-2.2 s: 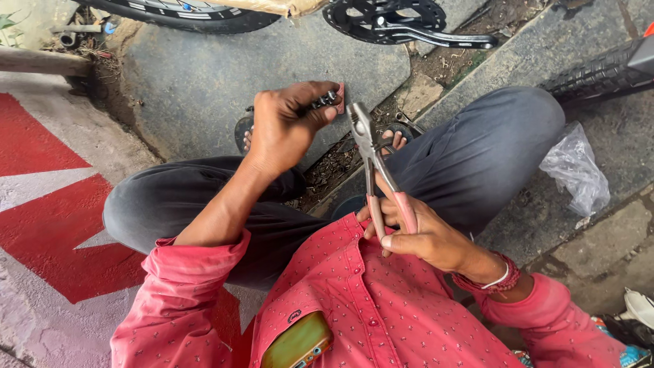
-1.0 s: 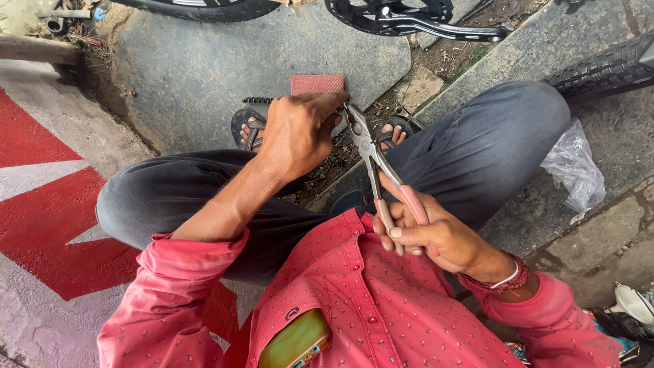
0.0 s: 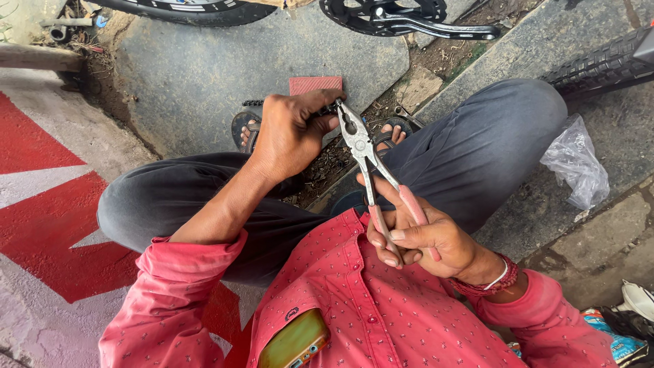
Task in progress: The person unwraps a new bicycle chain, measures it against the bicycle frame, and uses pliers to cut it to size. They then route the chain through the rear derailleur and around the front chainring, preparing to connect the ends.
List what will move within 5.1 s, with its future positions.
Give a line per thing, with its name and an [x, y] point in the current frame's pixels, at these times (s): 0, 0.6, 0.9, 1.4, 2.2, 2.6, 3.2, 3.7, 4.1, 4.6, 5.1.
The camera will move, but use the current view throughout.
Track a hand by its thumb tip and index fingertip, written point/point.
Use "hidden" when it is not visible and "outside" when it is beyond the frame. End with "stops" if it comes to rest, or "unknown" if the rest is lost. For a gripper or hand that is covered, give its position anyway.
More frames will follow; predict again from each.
pliers with pink handles: [373, 172] [372, 166] [372, 167] [373, 169] [371, 173] [373, 173] [377, 167] [374, 167] [374, 170] [380, 167] [386, 128]
black bicycle chain: [329, 108] [330, 110] [332, 115] [333, 120] [333, 125] [331, 123] [328, 113] [331, 115] [333, 119] [326, 113] [315, 93]
left hand: [334, 120]/[340, 95] [328, 121]/[338, 96] [326, 125]/[339, 103] [325, 130]/[336, 112] [324, 137]/[330, 124] [331, 133]/[341, 110] [331, 125]/[341, 103] [332, 123]/[340, 103] [332, 126]/[341, 105] [328, 124]/[340, 106] [309, 102]/[321, 73]
right hand: [395, 238]/[361, 178] [393, 230]/[370, 167] [389, 227]/[371, 169] [390, 228]/[373, 172] [385, 226]/[369, 173] [391, 227]/[371, 173] [403, 220]/[376, 169] [397, 223]/[377, 168] [394, 217]/[375, 170] [407, 210]/[379, 164] [390, 182]/[383, 134]

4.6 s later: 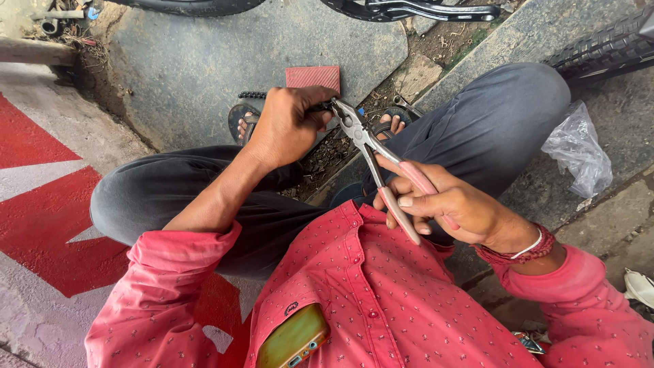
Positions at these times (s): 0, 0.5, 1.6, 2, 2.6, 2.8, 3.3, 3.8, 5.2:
pliers with pink handles: [378, 159] [385, 119] [379, 60] stops
black bicycle chain: [322, 105] [309, 85] [296, 53] [298, 89] [314, 127] [317, 120] [321, 122] stops
left hand: [324, 116]/[336, 98] [303, 93]/[315, 63] [306, 56]/[306, 43] [305, 57]/[302, 38] [328, 74]/[329, 73] [318, 83]/[318, 79] [306, 81]/[307, 75] [334, 93]/[334, 84] [317, 84]/[317, 81]
right hand: [405, 203]/[377, 157] [388, 175]/[381, 126] [305, 73]/[297, 56] [319, 66]/[314, 64] [340, 83]/[340, 92] [343, 94]/[341, 99] [345, 93]/[342, 98] [345, 87]/[343, 95] [352, 82]/[353, 82]

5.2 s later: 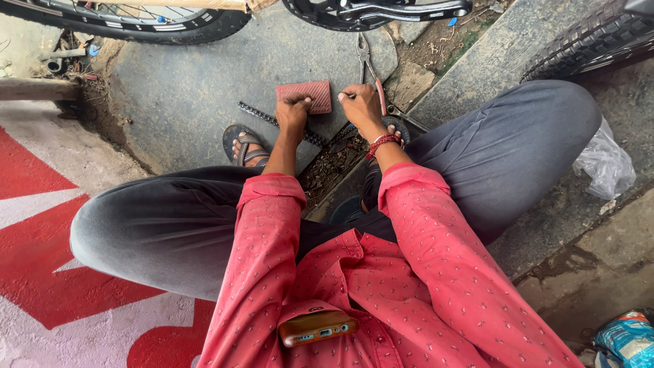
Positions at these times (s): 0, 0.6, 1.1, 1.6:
black bicycle chain: [317, 138] [316, 138] [214, 102] [112, 106]
left hand: [310, 99]/[310, 97] [300, 96]/[305, 94] outside/[19, 9] outside
right hand: [340, 95]/[341, 95] [337, 93]/[335, 97] [266, 95]/[260, 97] [183, 57]/[192, 43]

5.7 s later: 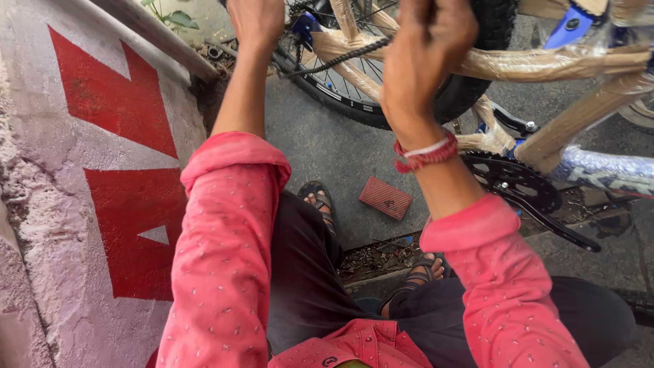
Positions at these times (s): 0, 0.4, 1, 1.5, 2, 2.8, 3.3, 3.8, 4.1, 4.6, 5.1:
black bicycle chain: [332, 61] [381, 140] [387, 88] [502, 51] [507, 84] [406, 157] [403, 160] [377, 156] [370, 123] [360, 129] [324, 81]
left hand: [268, 3]/outside [301, 46]/[293, 24] outside outside [311, 7]/[294, 4] outside [428, 8]/outside [392, 6]/[387, 5] [404, 24]/[401, 19] [398, 25]/[400, 41] [393, 86]/[383, 86]
right hand: outside/[414, 11] [452, 14]/[438, 9] [471, 9]/[459, 2] outside/[645, 103] outside [471, 107]/[463, 102] [461, 109]/[453, 107] [435, 104]/[433, 96] [407, 74]/[411, 63] [408, 59]/[408, 54] [420, 71]/[421, 71]

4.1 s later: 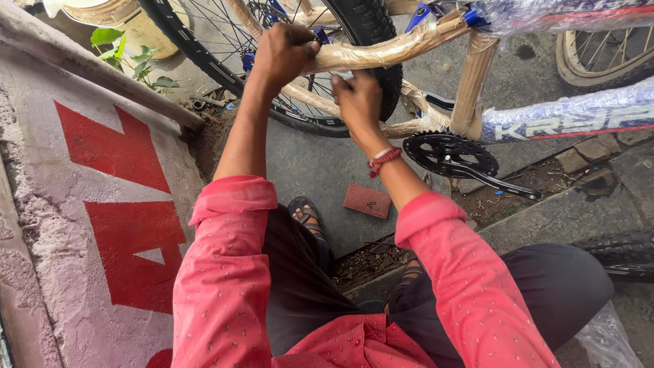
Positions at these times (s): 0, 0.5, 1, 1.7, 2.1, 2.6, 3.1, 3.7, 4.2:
black bicycle chain: [317, 127] [313, 135] [270, 103] [362, 144] [358, 135] [362, 143] [360, 137] [374, 141] [374, 139]
left hand: [315, 41]/[314, 38] [313, 43]/[322, 56] [326, 92]/[321, 94] [398, 112]/[396, 94] [464, 189]/[463, 175] [466, 188]/[467, 172] [446, 187]/[453, 178] [446, 189]/[451, 179] [445, 194]/[450, 185]
right hand: [333, 79]/[335, 70] [333, 67]/[332, 64] [345, 74]/[348, 74] [426, 100]/[427, 98] [471, 182]/[465, 177] [481, 196]/[470, 181] [461, 192]/[457, 180] [457, 190]/[457, 181] [453, 194]/[449, 186]

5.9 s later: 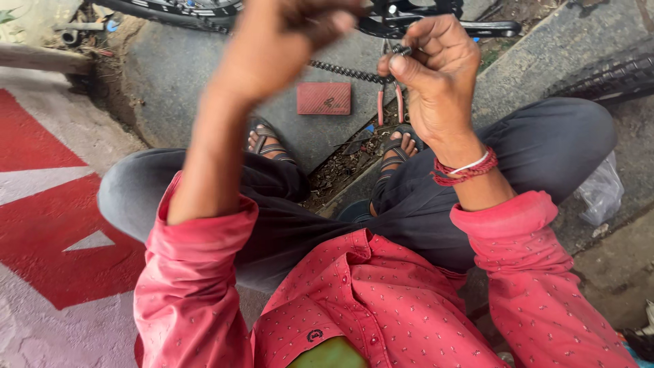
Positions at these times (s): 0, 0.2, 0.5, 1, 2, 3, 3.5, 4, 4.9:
black bicycle chain: [337, 70] [292, 66] [281, 67] [298, 63] outside outside outside [296, 14] [311, 68]
right hand: [392, 59]/[415, 35] [386, 67]/[400, 50] [384, 77]/[399, 59] [380, 84]/[390, 62] [387, 70]/[392, 60] [367, 85]/[373, 74] [365, 90]/[368, 75] [387, 74]/[413, 34] [400, 67]/[424, 41]

